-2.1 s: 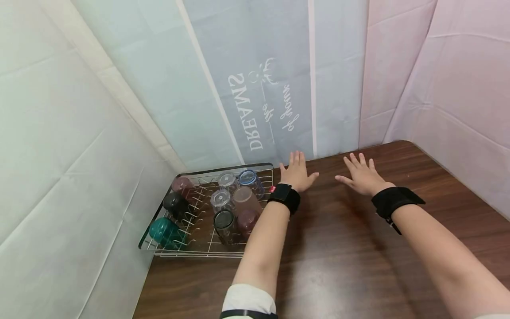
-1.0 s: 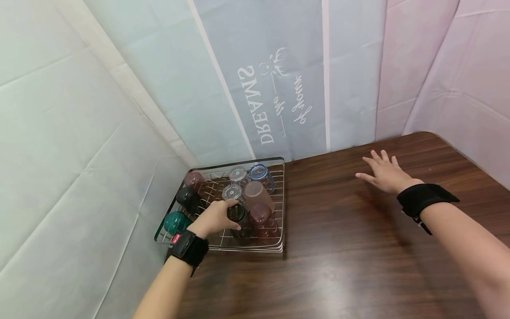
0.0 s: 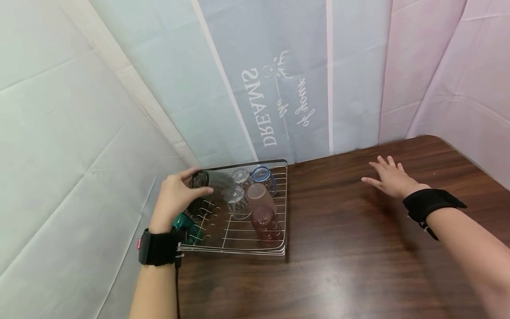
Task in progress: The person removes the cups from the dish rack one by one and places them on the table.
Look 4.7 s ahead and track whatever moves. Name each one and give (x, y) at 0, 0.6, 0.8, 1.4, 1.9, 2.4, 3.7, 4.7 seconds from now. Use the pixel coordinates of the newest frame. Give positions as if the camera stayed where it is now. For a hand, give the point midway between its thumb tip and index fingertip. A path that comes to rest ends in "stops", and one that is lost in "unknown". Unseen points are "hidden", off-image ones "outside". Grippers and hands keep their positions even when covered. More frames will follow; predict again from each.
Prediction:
smoky gray glass tumbler: (213, 184) (333, 143) (341, 146) (425, 156) (427, 168) stops
dark red translucent cup: (266, 224) (266, 224) (266, 224) (266, 224) (267, 225) (269, 221) (232, 185) hidden
left hand: (213, 179) (323, 151) (333, 155) (277, 207) (270, 220) (269, 218) (237, 185) unknown
right hand: (373, 171) (353, 138) (352, 137) (430, 151) (443, 160) (439, 162) (487, 150) unknown

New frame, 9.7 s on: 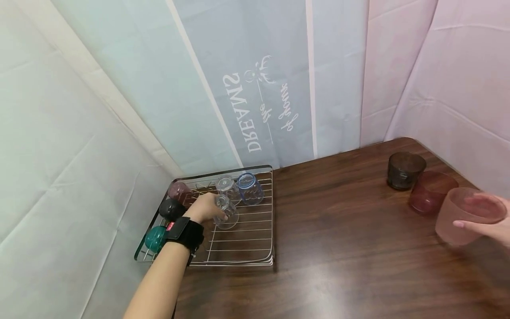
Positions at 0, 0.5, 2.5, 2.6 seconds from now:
frosted pink cup: (467, 216) (458, 217) stops
clear faceted glass: (226, 213) (229, 212) (233, 173) hidden
left hand: (226, 209) (229, 205) (227, 169) unknown

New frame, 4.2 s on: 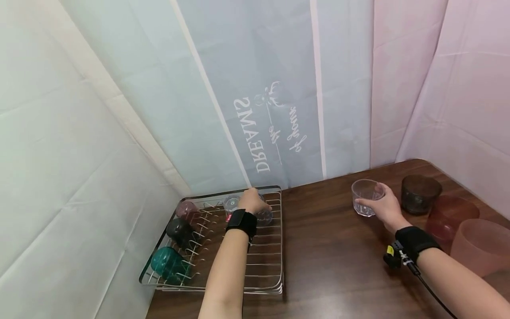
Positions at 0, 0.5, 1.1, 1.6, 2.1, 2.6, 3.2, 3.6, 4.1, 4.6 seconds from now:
blue translucent glass: (264, 213) (263, 211) (246, 200) (291, 176) (329, 189) (392, 217) stops
clear faceted glass: (232, 206) (232, 206) (232, 206) (232, 206) (232, 206) (232, 206) (246, 212) (245, 211) (247, 211) (239, 206)
left hand: (271, 207) (264, 205) (246, 191) (276, 180) (313, 197) (247, 192) (245, 208) (243, 204) (244, 205) (240, 196)
right hand: (375, 192) (377, 196) (384, 191) (344, 182) (339, 185) (399, 217) (402, 218) stops

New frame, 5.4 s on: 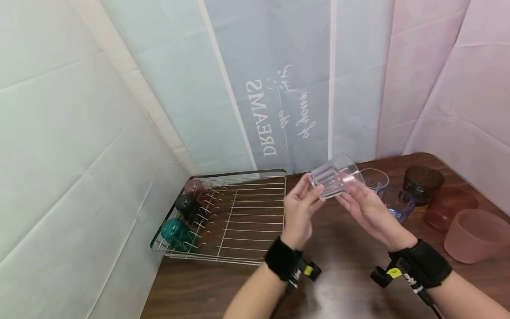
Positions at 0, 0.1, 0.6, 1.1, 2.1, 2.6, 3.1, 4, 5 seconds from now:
clear faceted glass: (335, 176) (332, 182) (404, 225) (411, 235) (409, 239) (409, 239) (414, 237) stops
teal cup: (178, 235) (178, 235) (178, 235) (184, 234) (184, 234) (169, 221) (234, 178) (331, 179) (332, 182)
left hand: (318, 179) (322, 187) (212, 188) (178, 222) (178, 229) (165, 216) (224, 180) (209, 187) (195, 203)
right hand: (353, 179) (353, 176) (409, 220) (417, 234) (416, 241) (417, 240) (403, 209) (333, 176) (338, 187)

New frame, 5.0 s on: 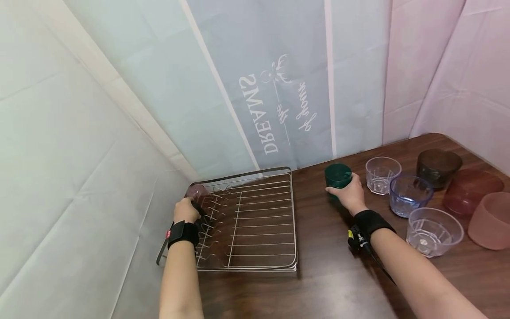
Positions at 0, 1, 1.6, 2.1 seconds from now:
black cup: (197, 209) (178, 207) (291, 172) hidden
left hand: (197, 209) (177, 200) (277, 181) unknown
right hand: (345, 181) (353, 175) (317, 166) unknown

